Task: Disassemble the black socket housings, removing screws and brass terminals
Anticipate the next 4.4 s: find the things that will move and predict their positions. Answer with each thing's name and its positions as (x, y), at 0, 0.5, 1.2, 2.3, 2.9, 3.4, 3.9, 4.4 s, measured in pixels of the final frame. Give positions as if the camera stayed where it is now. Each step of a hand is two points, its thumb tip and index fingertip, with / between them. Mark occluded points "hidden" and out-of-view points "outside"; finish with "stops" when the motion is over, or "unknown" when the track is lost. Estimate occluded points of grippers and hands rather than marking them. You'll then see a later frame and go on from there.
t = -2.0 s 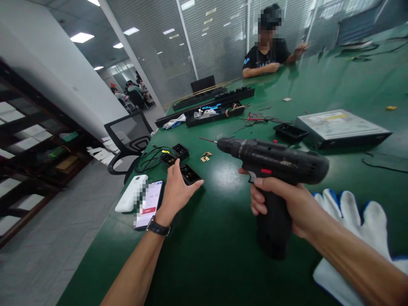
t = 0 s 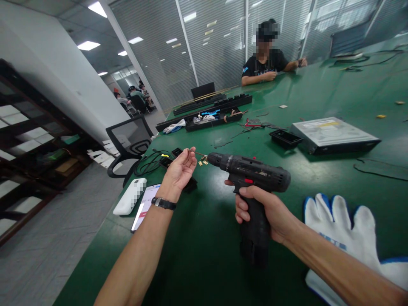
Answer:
black cordless drill: (252, 188) (252, 190) (251, 192) (249, 192) (246, 197) (244, 205) stops
black socket housing: (190, 184) (190, 184) (190, 184) (190, 184) (173, 172) (171, 168) (175, 168) (178, 167)
small screw: (194, 151) (194, 153) (191, 153) (181, 151) (173, 162) hidden hidden hidden
left hand: (187, 151)/(188, 151) (187, 153)/(188, 152) (184, 152)/(185, 150) (190, 188)/(173, 167) (184, 183)/(165, 157) (184, 181)/(161, 155) (184, 181)/(162, 156) (186, 182)/(165, 155)
right hand: (239, 190)/(227, 181) (235, 194)/(224, 183) (236, 194)/(223, 182) (238, 195)/(224, 186) (232, 200)/(218, 191) (228, 211)/(214, 198) (226, 213)/(212, 202) (226, 216)/(226, 230)

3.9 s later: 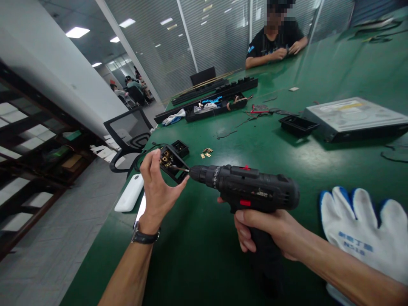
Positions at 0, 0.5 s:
black socket housing: (173, 164) (191, 158)
right hand: (234, 215)/(217, 200) (234, 217)/(234, 232)

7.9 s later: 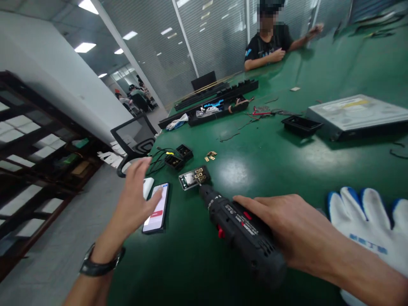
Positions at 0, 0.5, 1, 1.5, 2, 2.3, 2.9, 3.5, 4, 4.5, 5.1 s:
black cordless drill: hidden (259, 205) (269, 175) (264, 171) (266, 175) (261, 181) stops
black socket housing: (194, 178) (196, 172) (194, 162) (187, 165) stops
black socket housing: (302, 126) (302, 126) (302, 126) (302, 126) (302, 126) (302, 126) (264, 124) (189, 190) (187, 196) (191, 199) (192, 196)
left hand: (162, 188)/(154, 159) (196, 180)/(196, 161) (204, 160)/(204, 146) (196, 160)/(197, 151) (211, 176)/(215, 165) (203, 189)/(208, 187) (201, 186)/(204, 178) (177, 179)/(186, 176) (172, 179)/(187, 178) (177, 179)/(194, 181) (186, 180)/(198, 183)

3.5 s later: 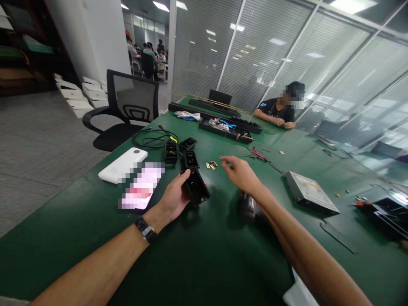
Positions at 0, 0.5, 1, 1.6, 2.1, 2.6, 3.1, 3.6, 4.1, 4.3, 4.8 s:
black socket housing: (196, 187) (195, 192) (198, 197) (199, 194) (203, 199) (206, 201) (204, 200) (204, 199) (201, 195) stops
brass terminal: hidden hidden hidden (218, 181) (218, 176) (213, 184) (211, 184) (209, 188) (204, 190) stops
left hand: (191, 171)/(198, 173) (190, 169)/(200, 176) (198, 172)/(204, 181) (203, 177)/(205, 185) (211, 198)/(209, 190) (213, 202)/(213, 192) (211, 202)/(210, 191) (211, 200)/(208, 189) (205, 199)/(207, 179) (205, 198)/(206, 182) (207, 197)/(205, 182)
right hand: (223, 166)/(218, 162) (208, 174)/(210, 172) (218, 177)/(215, 180) (221, 183)/(216, 177) (223, 177)/(218, 179) (217, 185)/(212, 189) (214, 184)/(209, 188) (212, 182)/(216, 194) (221, 185)/(214, 180) (218, 188)/(214, 184) (219, 189)/(216, 188)

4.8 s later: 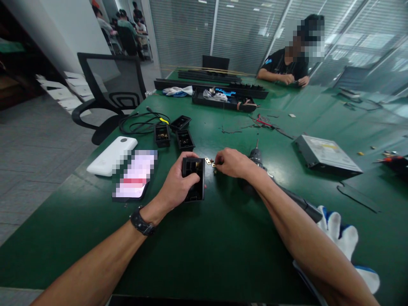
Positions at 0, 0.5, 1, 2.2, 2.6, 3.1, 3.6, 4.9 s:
black socket housing: (193, 178) (197, 180) (200, 183) (201, 184) (198, 183) (194, 181) (193, 179) (192, 178)
brass terminal: (214, 163) (215, 150) (203, 158) (202, 163) (197, 170) (193, 169) stops
left hand: (202, 177)/(199, 161) (203, 180)/(201, 163) (207, 183)/(205, 165) (205, 186)/(206, 152) (204, 185)/(201, 155) (197, 180)/(194, 161) (193, 174)/(195, 159) (190, 163)/(193, 157)
right hand: (218, 166)/(216, 165) (216, 157)/(208, 151) (202, 152)/(201, 160) (205, 163)/(208, 172) (206, 160)/(207, 172) (205, 156)/(205, 169) (198, 158)/(204, 169) (211, 162)/(210, 163)

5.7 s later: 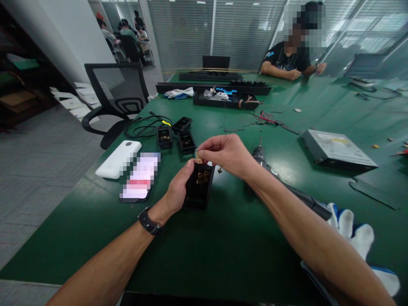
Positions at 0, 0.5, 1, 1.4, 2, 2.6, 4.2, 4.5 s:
black cordless drill: (268, 174) (268, 174) (268, 174) (268, 174) (268, 174) (268, 175) hidden (303, 218)
black socket housing: (200, 184) (201, 186) (201, 186) (199, 178) (201, 178) stops
brass terminal: (206, 176) (207, 177) (206, 177) (200, 170) (202, 173) hidden (203, 174) (203, 174)
small screw: hidden hidden hidden (221, 162) (221, 162) hidden (200, 141) (202, 141)
left hand: (193, 159)/(206, 165) (196, 161)/(209, 169) (196, 162)/(205, 165) (193, 158)/(201, 158) (196, 160)/(197, 161) (222, 170)/(221, 169) (195, 136)/(193, 134) (199, 137)/(196, 133)
right hand: (202, 156)/(199, 155) (201, 159)/(198, 162) (197, 162)/(199, 168) (223, 143)/(218, 139) (260, 182)/(261, 158) (266, 181)/(272, 161) unknown

